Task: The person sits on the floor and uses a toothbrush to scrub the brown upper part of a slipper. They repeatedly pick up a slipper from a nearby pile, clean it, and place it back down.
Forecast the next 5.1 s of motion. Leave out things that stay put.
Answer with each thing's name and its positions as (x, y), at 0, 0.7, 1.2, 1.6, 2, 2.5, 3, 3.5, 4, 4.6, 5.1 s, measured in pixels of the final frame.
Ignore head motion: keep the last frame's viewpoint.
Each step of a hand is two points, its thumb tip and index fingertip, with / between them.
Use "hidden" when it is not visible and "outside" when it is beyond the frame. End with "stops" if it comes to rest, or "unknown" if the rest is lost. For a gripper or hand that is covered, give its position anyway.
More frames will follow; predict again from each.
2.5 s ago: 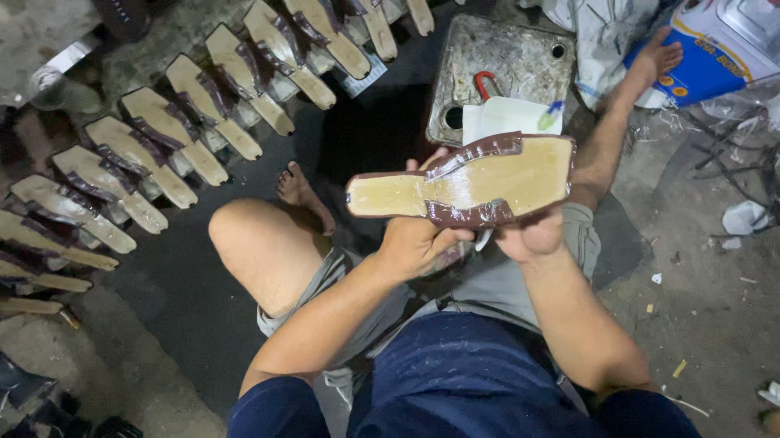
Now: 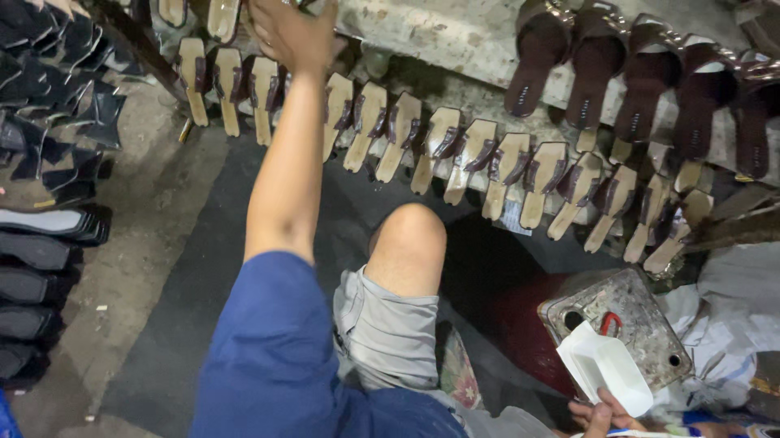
brown slipper with glossy tan sole: (266, 15) (362, 66) (362, 66) (362, 66) (362, 66) hidden hidden hidden hidden hidden hidden
brown slipper with gold buckle: (536, 55) (536, 55) (536, 55) (536, 55) (623, 136) (627, 366) (615, 341) (707, 358) (702, 355) (701, 350) (712, 388)
white and blue toothbrush: (664, 433) (597, 419) (556, 411) (544, 412) (596, 411) outside (650, 386) outside (615, 411) (621, 413) (625, 420)
left hand: outside outside (778, 398)/outside (506, 81)/(506, 99) (582, 221)/(586, 212) (581, 329)/(582, 337) (594, 323)/(594, 290) (616, 383)/(652, 312) (602, 387)/(628, 388) (603, 390)/(635, 384) (605, 413)/(662, 374)
right hand: (607, 388)/(618, 376) (517, 415)/(526, 419) (522, 400)/(530, 410) (513, 399)/(523, 411) (559, 389)/(567, 403) (579, 424)/outside (654, 399)/(661, 389) outside (610, 428)/(624, 424) (613, 426)/(634, 424) (627, 432)/(641, 432)

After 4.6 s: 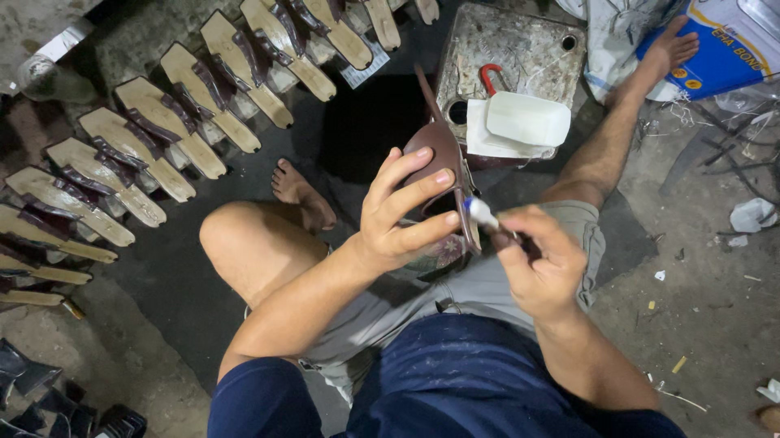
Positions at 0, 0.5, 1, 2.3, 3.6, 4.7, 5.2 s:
brown slipper with gold buckle: (444, 158) (466, 198) (462, 211) (434, 217) (461, 162) (471, 186) (469, 190)
white and blue toothbrush: (494, 221) (500, 224) (502, 226) (500, 233) (544, 118) (508, 199) (517, 195)
left hand: (460, 227)/(456, 216) (470, 250)/(457, 195) (467, 276)/(456, 184) (446, 271)/(459, 167) (402, 145)/(422, 126) (453, 218)/(456, 150) (455, 225)/(459, 155)
right hand: (498, 237)/(506, 222) (510, 231)/(517, 221) (516, 225)/(524, 215) (512, 224)/(517, 219) (549, 117)/(553, 114) (527, 204)/(531, 197) (538, 195)/(541, 187)

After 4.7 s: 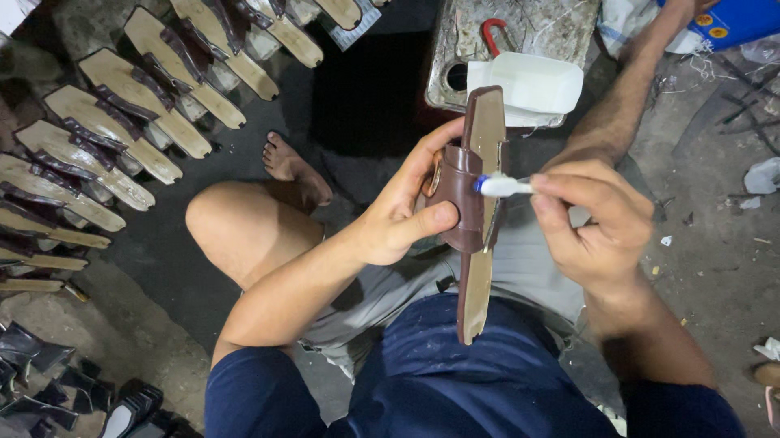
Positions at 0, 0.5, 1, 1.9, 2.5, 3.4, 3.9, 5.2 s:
brown slipper with gold buckle: (473, 204) (471, 207) (475, 211) (478, 212) (467, 200) (457, 188) (452, 176) (457, 179)
white and blue toothbrush: (519, 187) (530, 184) (526, 201) (526, 215) (512, 223) (500, 213) (503, 185) (509, 207)
left hand: (454, 216)/(460, 129) (457, 224)/(462, 135) (458, 250)/(468, 151) (458, 258)/(474, 162) (442, 218)/(445, 125) (424, 192)/(426, 110) (427, 174)/(411, 111) (428, 170)/(412, 105)
right hand: (541, 192)/(546, 185) (555, 184)/(558, 175) (552, 196)/(560, 189) (550, 204)/(556, 194) (534, 211)/(542, 203) (523, 207)/(531, 199) (524, 189)/(528, 179) (529, 204)/(537, 194)

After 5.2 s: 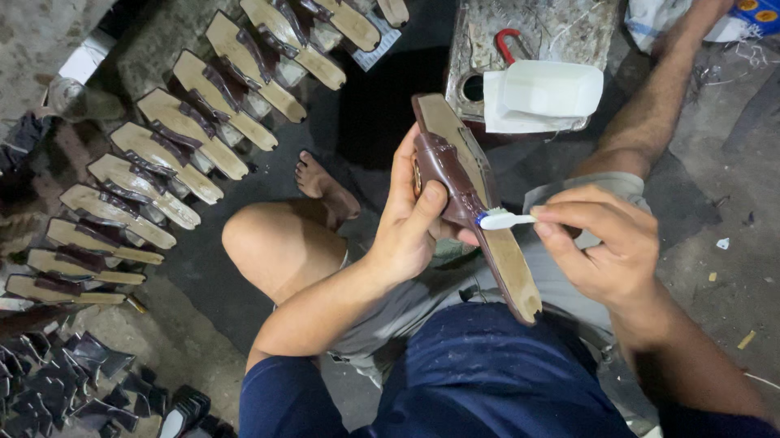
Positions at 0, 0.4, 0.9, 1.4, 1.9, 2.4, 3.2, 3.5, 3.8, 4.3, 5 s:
brown slipper with gold buckle: (466, 192) (462, 190) (461, 191) (455, 200) (448, 154) (542, 200) (561, 205) (512, 204) (414, 229) (384, 229) (435, 233)
white and blue toothbrush: (519, 219) (519, 216) (521, 217) (515, 232) (563, 295) (664, 236) (715, 234) (644, 216) (543, 85) (582, 119) (474, 238)
left hand: (435, 186)/(421, 123) (438, 187)/(418, 124) (427, 189)/(426, 119) (426, 204)/(422, 126) (397, 139)/(409, 107) outside (526, 255)/(527, 188) (483, 232)/(470, 182) (427, 257)/(382, 199) (409, 239)/(354, 213) (445, 242)/(432, 270)
right hand: (540, 215)/(546, 205) (547, 218)/(548, 207) (543, 213)/(553, 205) (534, 224)/(543, 218) (505, 273)/(540, 242) (605, 217)/(623, 210) (622, 217)/(648, 207) (587, 213)/(604, 198) (552, 93)/(548, 76) (599, 124)/(599, 110) (488, 252)/(488, 238)

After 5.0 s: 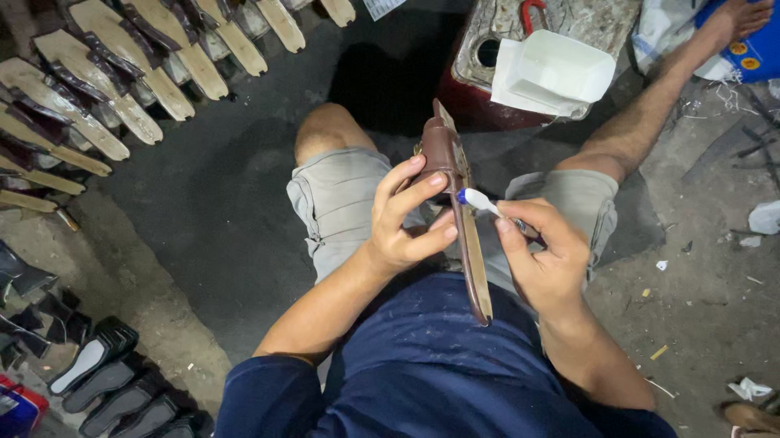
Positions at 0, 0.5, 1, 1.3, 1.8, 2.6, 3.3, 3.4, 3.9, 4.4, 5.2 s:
brown slipper with gold buckle: (456, 195) (450, 185) (445, 179) (449, 178) (493, 233) (497, 263) (478, 258) (474, 254) (479, 251) (462, 192) (464, 199)
white and blue toothbrush: (490, 207) (493, 248) (493, 270) (497, 269) (512, 212) (529, 220) (531, 222) (528, 226) (545, 254) (508, 207) (486, 246)
left hand: (459, 208)/(452, 228) (455, 200)/(447, 209) (457, 201)/(441, 194) (458, 195)/(442, 184) (489, 264)/(484, 202) (488, 303)/(488, 202) (463, 271)/(484, 189) (461, 268)/(482, 187) (459, 251)/(486, 187) (439, 189)/(457, 157) (441, 187)/(454, 151)
right hand: (501, 223)/(505, 209) (503, 252)/(507, 243) (500, 269)/(506, 258) (503, 268)/(509, 255) (525, 227)/(534, 216) (540, 223)/(550, 213) (540, 224)/(552, 216) (538, 226)/(549, 218) (559, 248)/(558, 234) (527, 213)/(532, 206) (508, 243)/(507, 236)

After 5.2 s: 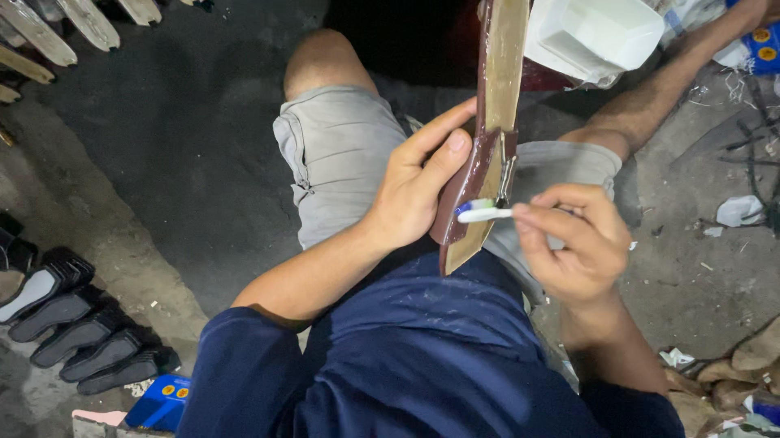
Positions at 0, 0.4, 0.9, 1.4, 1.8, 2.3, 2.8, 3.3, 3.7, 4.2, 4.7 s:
brown slipper with gold buckle: (483, 158) (491, 162) (500, 102) (530, 131) (548, 162) (453, 136) outside outside outside outside outside
white and blue toothbrush: (498, 213) (503, 204) (564, 122) (647, 101) (671, 119) (689, 130) (651, 191) (633, 193) (619, 193) (603, 197) (579, 173)
left hand: (462, 140)/(480, 103) (464, 143)/(486, 112) (480, 134)/(468, 75) (477, 229)/(478, 172) (478, 182)/(495, 83) (435, 148)/(330, 48) unknown
right hand: (522, 212)/(525, 204) (526, 205)/(527, 195) (549, 160)/(518, 122) (597, 175)/(581, 109) (595, 202)/(592, 148) (622, 167)/(611, 148) (626, 164)/(621, 167) (594, 165)/(597, 167) (581, 173)/(590, 170) (571, 193)/(594, 183) (545, 164)/(543, 159)

